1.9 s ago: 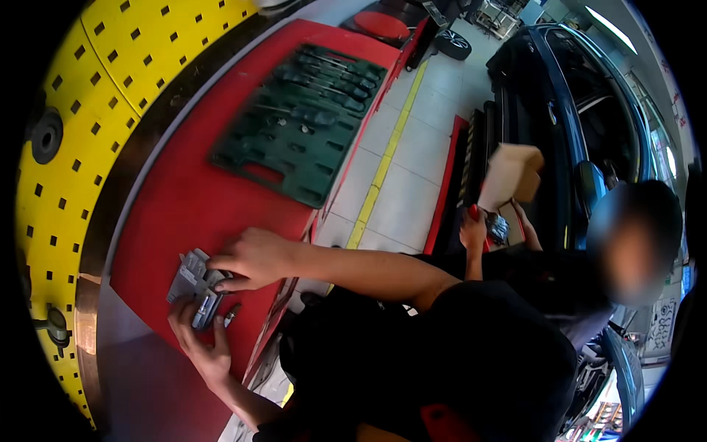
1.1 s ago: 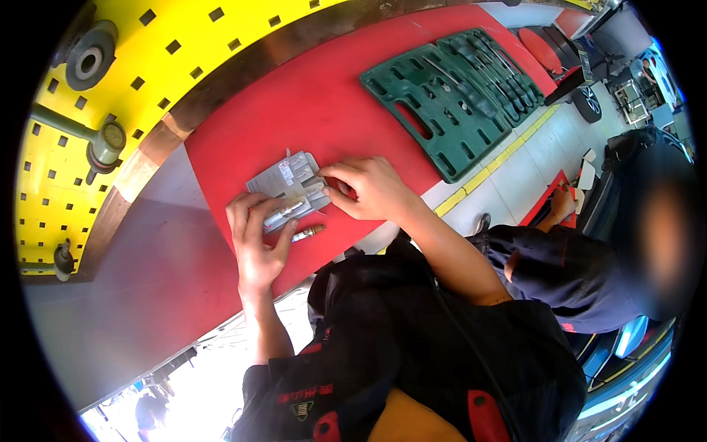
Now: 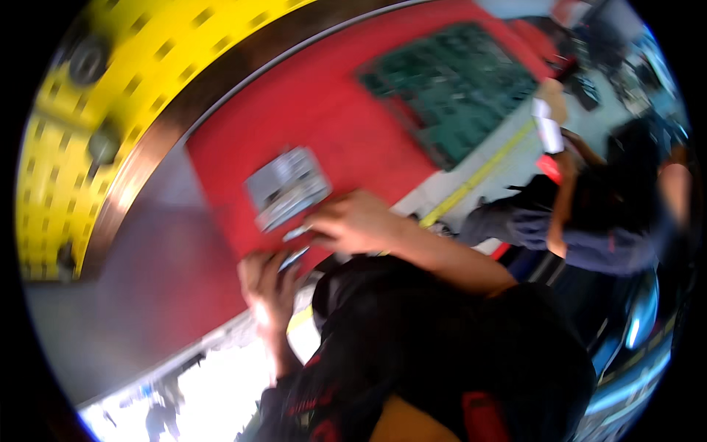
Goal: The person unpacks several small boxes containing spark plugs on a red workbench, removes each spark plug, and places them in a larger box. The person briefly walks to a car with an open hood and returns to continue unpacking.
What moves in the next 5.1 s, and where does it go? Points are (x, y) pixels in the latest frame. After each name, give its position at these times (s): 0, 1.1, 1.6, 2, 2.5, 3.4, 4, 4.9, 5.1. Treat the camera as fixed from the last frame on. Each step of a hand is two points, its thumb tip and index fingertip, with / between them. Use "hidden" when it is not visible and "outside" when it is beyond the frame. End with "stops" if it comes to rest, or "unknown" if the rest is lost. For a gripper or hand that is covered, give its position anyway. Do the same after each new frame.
small grey spark plug box: (289, 207) (289, 207) (289, 207) (298, 218) (357, 245) (363, 258) (355, 259) stops
used spark plug with brown threads: (300, 231) (326, 258) (369, 214) (362, 217) (402, 227) (402, 230) (398, 231) (403, 245) (401, 245)
new silver and white spark plug: (292, 260) (296, 238) stops
left hand: (291, 267)/(282, 254) (288, 247)/(286, 234) (267, 242)/(246, 221) (281, 244)/(267, 225) (345, 279)/(324, 251) (357, 291)/(332, 276) (351, 283)/(326, 277) (350, 292)/(329, 282) (350, 294)/(328, 284)
right hand: (314, 243)/(313, 228) (350, 260)/(337, 260) (368, 222)/(360, 227) (326, 234)/(322, 207) (373, 253)/(360, 230) (379, 251)/(363, 248) (368, 244)/(359, 248) (369, 259)/(358, 250) (372, 262)/(356, 249)

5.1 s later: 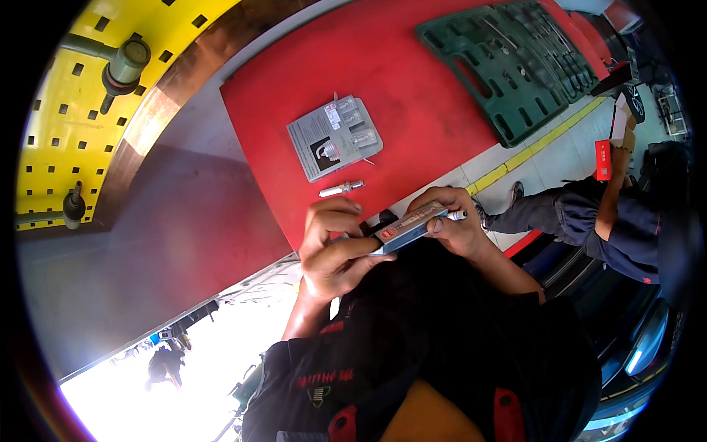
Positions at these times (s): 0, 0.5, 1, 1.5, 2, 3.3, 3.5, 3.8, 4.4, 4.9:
small grey spark plug box: (409, 228) (392, 241) (382, 236) (389, 235) (390, 233) (385, 247) (382, 253) (382, 254) (388, 242) (358, 253)
used spark plug with brown threads: (456, 215) (437, 231) (426, 233) (429, 235) (427, 233) (425, 236) (425, 239) (424, 234) (415, 238) (444, 212)
left hand: (395, 259)/(375, 244) (383, 261)/(342, 249) (386, 247)/(359, 233) (378, 244)/(368, 238) (381, 246)/(376, 240) (387, 266)/(372, 235) (387, 279)/(374, 234) (391, 275)/(377, 231) (394, 262)/(382, 227) (380, 272)/(349, 229)
right hand: (426, 227)/(405, 211) (406, 258)/(385, 231) (394, 248)/(379, 215) (398, 247)/(383, 212) (393, 243)/(382, 212) (395, 247)/(379, 215) (394, 251)/(378, 221) (393, 245)/(380, 216) (387, 255)/(377, 223) (438, 234)/(430, 223)

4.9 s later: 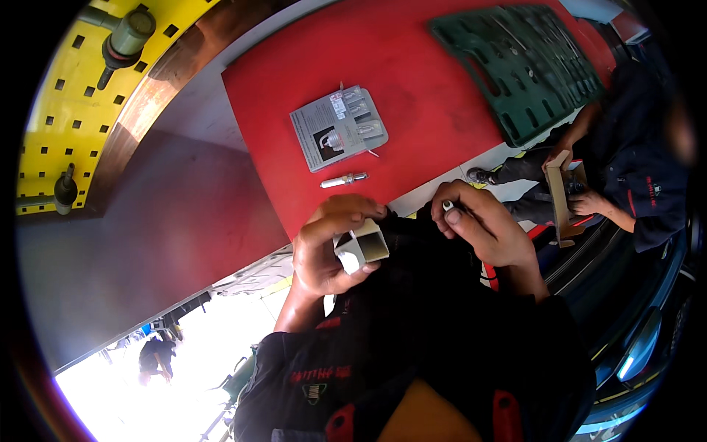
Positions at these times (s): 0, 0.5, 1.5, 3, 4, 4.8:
small grey spark plug box: (363, 245) (376, 238) (380, 235) (365, 201) (355, 216) (377, 231)
used spark plug with brown threads: (450, 208) (439, 250) (393, 238) hidden hidden hidden
left hand: (384, 266)/(355, 220) (389, 258)/(365, 208) (393, 255)/(373, 205) (353, 217)/(364, 167) (335, 215)/(372, 197) (363, 237)/(362, 198)
right hand: (442, 230)/(435, 218) (446, 273)/(433, 233) (398, 246)/(397, 226) (397, 227)/(375, 191) (387, 231)/(367, 205) (389, 237)/(388, 216)

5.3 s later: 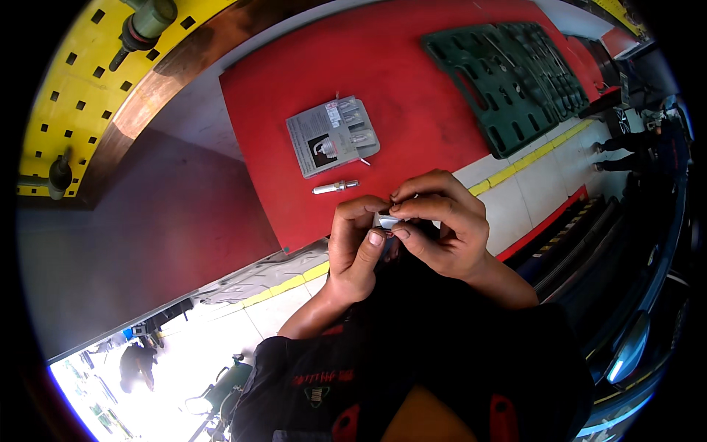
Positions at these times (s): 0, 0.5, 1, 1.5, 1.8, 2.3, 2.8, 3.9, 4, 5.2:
small grey spark plug box: (386, 229) (384, 219) (376, 216) (417, 146) (422, 128) stops
small grey spark plug box: hidden hidden hidden hidden hidden (362, 138) (384, 173) (366, 210) (367, 210) (371, 213)
left hand: (374, 234)/(375, 203) (384, 229)/(377, 200) (378, 219)/(374, 188) (346, 201)/(342, 180) (317, 201)/(313, 187) (322, 185)/(321, 170) (361, 197)/(350, 161) (353, 222)/(332, 194) (355, 225)/(332, 195) (328, 224)/(332, 203)
right hand: (392, 229)/(395, 208) (394, 218)/(398, 206) (386, 229)/(383, 206) (432, 132)/(440, 103) (439, 120)/(443, 106) (373, 151)/(373, 129) (403, 168)/(399, 133) (382, 222)/(369, 185) (382, 222)/(369, 185) (391, 225)/(374, 195)

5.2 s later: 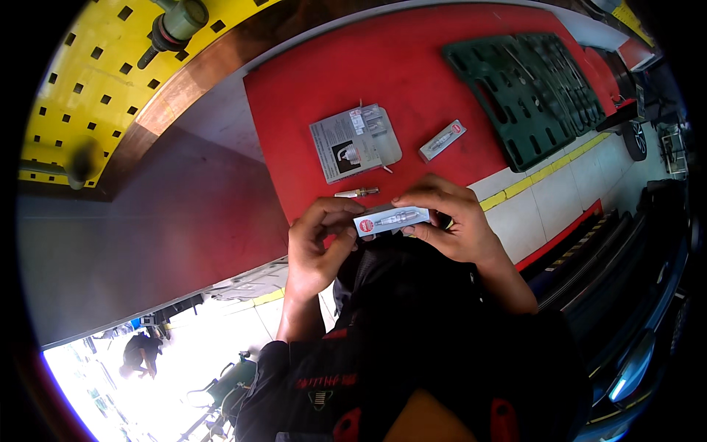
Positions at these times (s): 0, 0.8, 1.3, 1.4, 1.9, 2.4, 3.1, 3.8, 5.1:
small grey spark plug box: (391, 220) (391, 231) (389, 229) (389, 228) (384, 229) (391, 224) (407, 226) (429, 212) (421, 198)
new silver and white spark plug: hidden hidden hidden hidden hidden hidden hidden (377, 221) (349, 219)
left hand: (348, 228)/(353, 208) (350, 239)/(353, 221) (353, 236)/(354, 220) (353, 234)/(353, 219) (356, 231)/(352, 219) (344, 229)/(351, 211) (355, 215)/(377, 206) (372, 223)/(380, 209) (342, 228)/(335, 217)
right hand: (409, 233)/(395, 203) (411, 238)/(393, 214) (410, 237)/(393, 214) (410, 235)/(392, 213) (402, 242)/(386, 219) (405, 238)/(397, 205) (425, 237)/(412, 207) (442, 228)/(436, 193) (427, 222)/(425, 196)

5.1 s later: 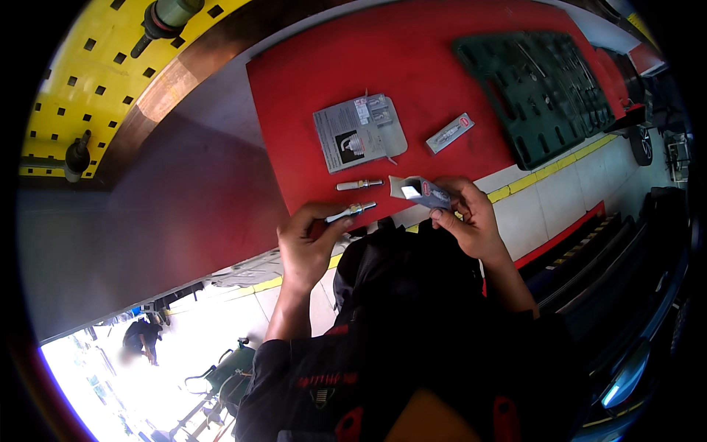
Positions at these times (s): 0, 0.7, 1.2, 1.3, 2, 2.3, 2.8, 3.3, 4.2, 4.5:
small grey spark plug box: (424, 192) (439, 195) (405, 274) (392, 292) (370, 430) outside outside outside (449, 439) outside
new silver and white spark plug: (350, 211) (367, 195) (362, 197) (362, 197) hidden hidden hidden hidden hidden hidden
left hand: (342, 220)/(335, 209) (351, 207)/(352, 200) (414, 288)/(369, 255) (399, 299)/(350, 291) outside outside outside outside outside/(458, 433) outside/(455, 440)
right hand: (429, 217)/(428, 190) (443, 217)/(442, 188) (413, 272)/(391, 248) (405, 289)/(377, 270) (380, 424)/(363, 437) outside outside outside outside outside

